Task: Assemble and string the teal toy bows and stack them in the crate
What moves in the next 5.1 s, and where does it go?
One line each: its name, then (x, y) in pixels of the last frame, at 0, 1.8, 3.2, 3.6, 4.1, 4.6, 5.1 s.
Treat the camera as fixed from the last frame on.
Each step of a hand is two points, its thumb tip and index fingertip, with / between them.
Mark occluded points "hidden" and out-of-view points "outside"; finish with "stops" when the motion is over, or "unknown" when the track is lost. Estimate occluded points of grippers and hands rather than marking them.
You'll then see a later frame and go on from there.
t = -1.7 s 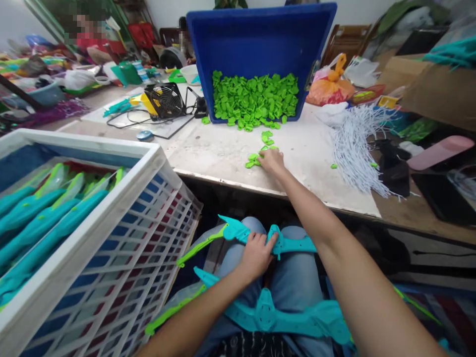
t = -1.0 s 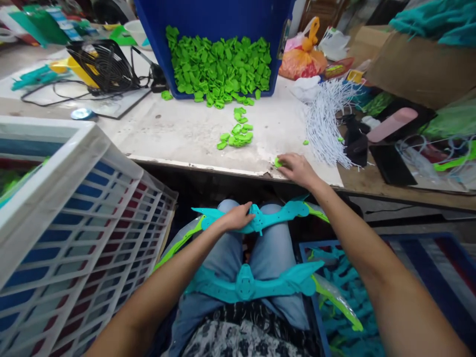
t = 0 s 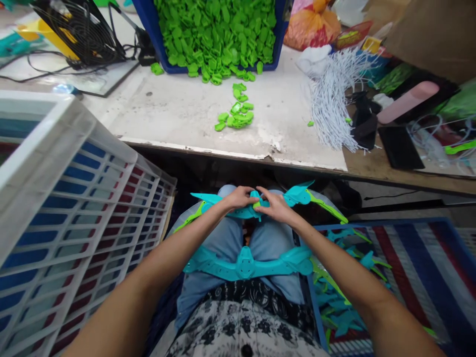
teal toy bow with green tips: (252, 206) (260, 204) (263, 206) (262, 210) (261, 205) (262, 215) (262, 215)
teal toy bow with green tips: (245, 265) (245, 265) (245, 265) (245, 265) (245, 265) (246, 261) (255, 246)
small green plastic cap: hidden (272, 128) (262, 212) (263, 215) hidden hidden hidden
small green plastic cap: hidden (263, 133) (263, 133) (263, 133) (261, 130) (281, 140) (289, 142)
left hand: (259, 199)/(259, 197) (263, 216)/(256, 206) (268, 206)/(259, 206) (267, 208)/(258, 206) (265, 212)/(265, 201) (249, 260)/(248, 239) (259, 246)/(257, 227)
right hand: (255, 208)/(256, 188) (277, 127)/(268, 127) (262, 214)/(265, 200) (260, 215)/(262, 199) (262, 133)/(260, 134) (281, 140)/(282, 138) (281, 138)/(287, 138)

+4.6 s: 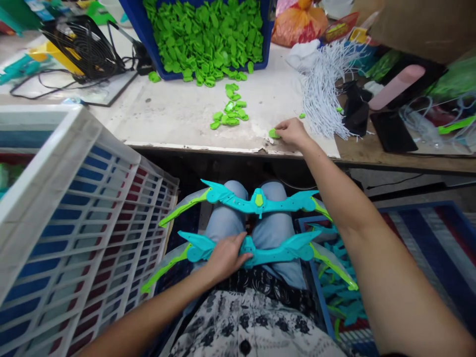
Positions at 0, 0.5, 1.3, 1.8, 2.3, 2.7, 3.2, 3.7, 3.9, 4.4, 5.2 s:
teal toy bow with green tips: (248, 252) (256, 238) (254, 244) (253, 239) (257, 241) (256, 245) stops
small green plastic cap: (273, 133) (281, 134) (256, 243) (254, 242) (258, 238) (255, 239) hidden hidden hidden hidden hidden
small green plastic cap: hidden hidden hidden hidden (234, 121) (257, 121) (284, 140) (261, 250) (259, 247) (261, 247) (260, 251)
left hand: (250, 249)/(248, 230) (259, 235)/(257, 218) (261, 229)/(259, 233) (258, 233)/(256, 222) (250, 244)/(258, 226) (252, 257)/(259, 236) (262, 245)/(255, 241) (263, 225)/(257, 243) (263, 226)/(258, 242) (265, 246)/(259, 243) (264, 249)/(257, 242)
right hand: (274, 133)/(275, 132) (273, 132)/(280, 131) (257, 249)/(254, 240) (255, 242)/(256, 225) (233, 126)/(233, 121) (258, 119)/(256, 121) (280, 139)/(284, 134) (263, 257)/(257, 247) (261, 257)/(255, 246) (260, 252)/(261, 238) (261, 256)/(259, 243)

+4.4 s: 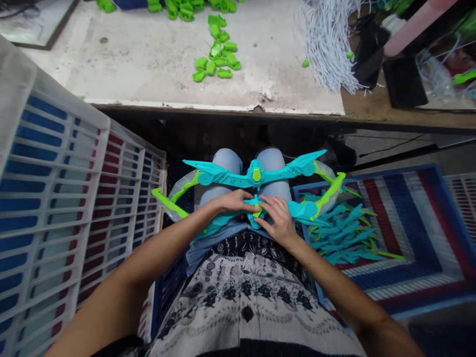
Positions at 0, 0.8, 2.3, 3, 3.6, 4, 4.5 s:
teal toy bow with green tips: (255, 209) (255, 211) (249, 202) (233, 196) (234, 197) (237, 197) (243, 196)
small green plastic cap: (257, 211) (256, 216) (250, 202) (234, 197) stops
white string: hidden hidden hidden (330, 163) (318, 162) (308, 167) (288, 218)
white string: hidden hidden hidden (340, 154) (328, 159) (319, 162) (322, 164)
left hand: (261, 210)/(255, 209) (260, 213)/(253, 208) (258, 212)/(260, 179) (234, 206)/(243, 182) (314, 215)/(314, 217) (327, 215)/(326, 215) (282, 220)/(272, 227)

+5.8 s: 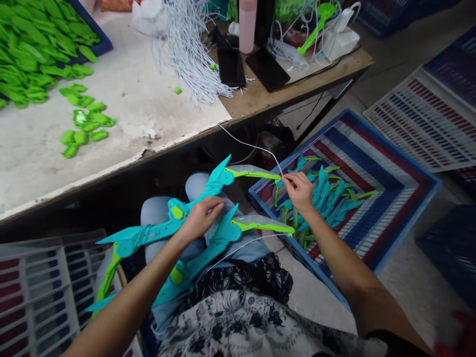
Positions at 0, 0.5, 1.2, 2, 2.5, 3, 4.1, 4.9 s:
teal toy bow with green tips: (177, 215) (177, 215) (176, 215) (187, 204) (192, 198) (200, 207) (182, 205) (178, 208)
white string: (254, 147) (251, 150) (234, 186) (169, 261) (143, 259) (215, 245) (120, 251) (94, 262)
left hand: (225, 204)/(229, 204) (271, 187)/(273, 188) (191, 193)/(190, 201) (105, 266)/(133, 258) (111, 267)/(125, 263) (179, 261)/(184, 259) outside/(6, 275) outside
right hand: (283, 178)/(281, 179) (281, 184)/(277, 183) (278, 185)/(286, 166) unknown

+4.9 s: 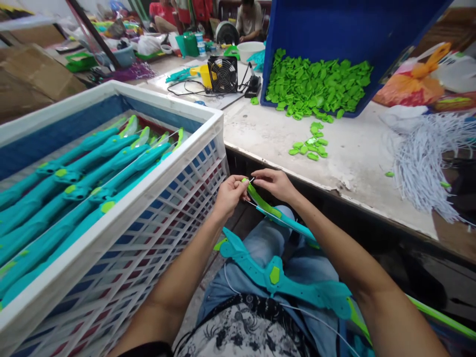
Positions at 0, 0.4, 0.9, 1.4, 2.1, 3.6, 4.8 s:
teal toy bow with green tips: (306, 233) (309, 234) (333, 242) (338, 245) (340, 251) (345, 255) (319, 242)
teal toy bow with green tips: (274, 277) (274, 277) (274, 277) (274, 277) (274, 277) (274, 277) (278, 288)
white string: (294, 308) (294, 308) (294, 308) (294, 308) (294, 308) (294, 308) (239, 284)
white string: (286, 224) (255, 176) (361, 249) (370, 256) (374, 254) (376, 262) (372, 240)
left hand: (252, 179)/(248, 180) (253, 186)/(247, 187) (261, 167)/(259, 169) (264, 172)/(259, 172) (263, 173)/(263, 171) (268, 179)/(266, 182) (225, 271)/(225, 273)
right hand: (255, 180)/(251, 175) (261, 168)/(262, 170) (255, 186)/(254, 188) (264, 172)/(262, 173) (263, 171)/(258, 170) (272, 177)/(269, 182) (209, 252)/(200, 234)

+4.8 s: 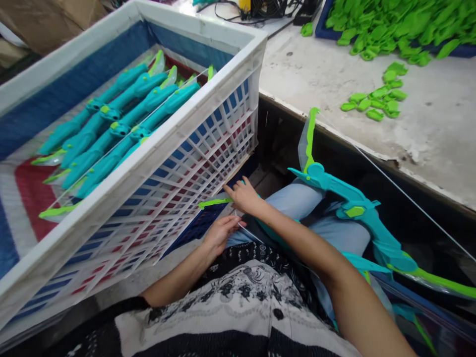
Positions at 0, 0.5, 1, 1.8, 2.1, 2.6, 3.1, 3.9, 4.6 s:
teal toy bow with green tips: (290, 243) (308, 268) (308, 268) (303, 266) (303, 264) (310, 263) (326, 269) (324, 270) (314, 267)
white string: (251, 234) (249, 238) (262, 242) (270, 239) (269, 234) (285, 219) (297, 228) (308, 240) (285, 239)
left hand: (243, 219)/(243, 221) (246, 175)/(240, 180) (253, 159)/(254, 165) (262, 152)/(257, 151) (263, 153)/(258, 151) (259, 161)/(269, 159) (265, 123)/(263, 125) (264, 132)/(265, 136) (266, 151)/(268, 155)
right hand: (230, 202)/(222, 185) (270, 194)/(264, 177) (268, 194)/(264, 176) (269, 178)/(269, 163) (264, 150)/(261, 151) (339, 90)/(336, 98) (269, 141)/(266, 144) (268, 134)/(260, 130) (271, 151)/(267, 154)

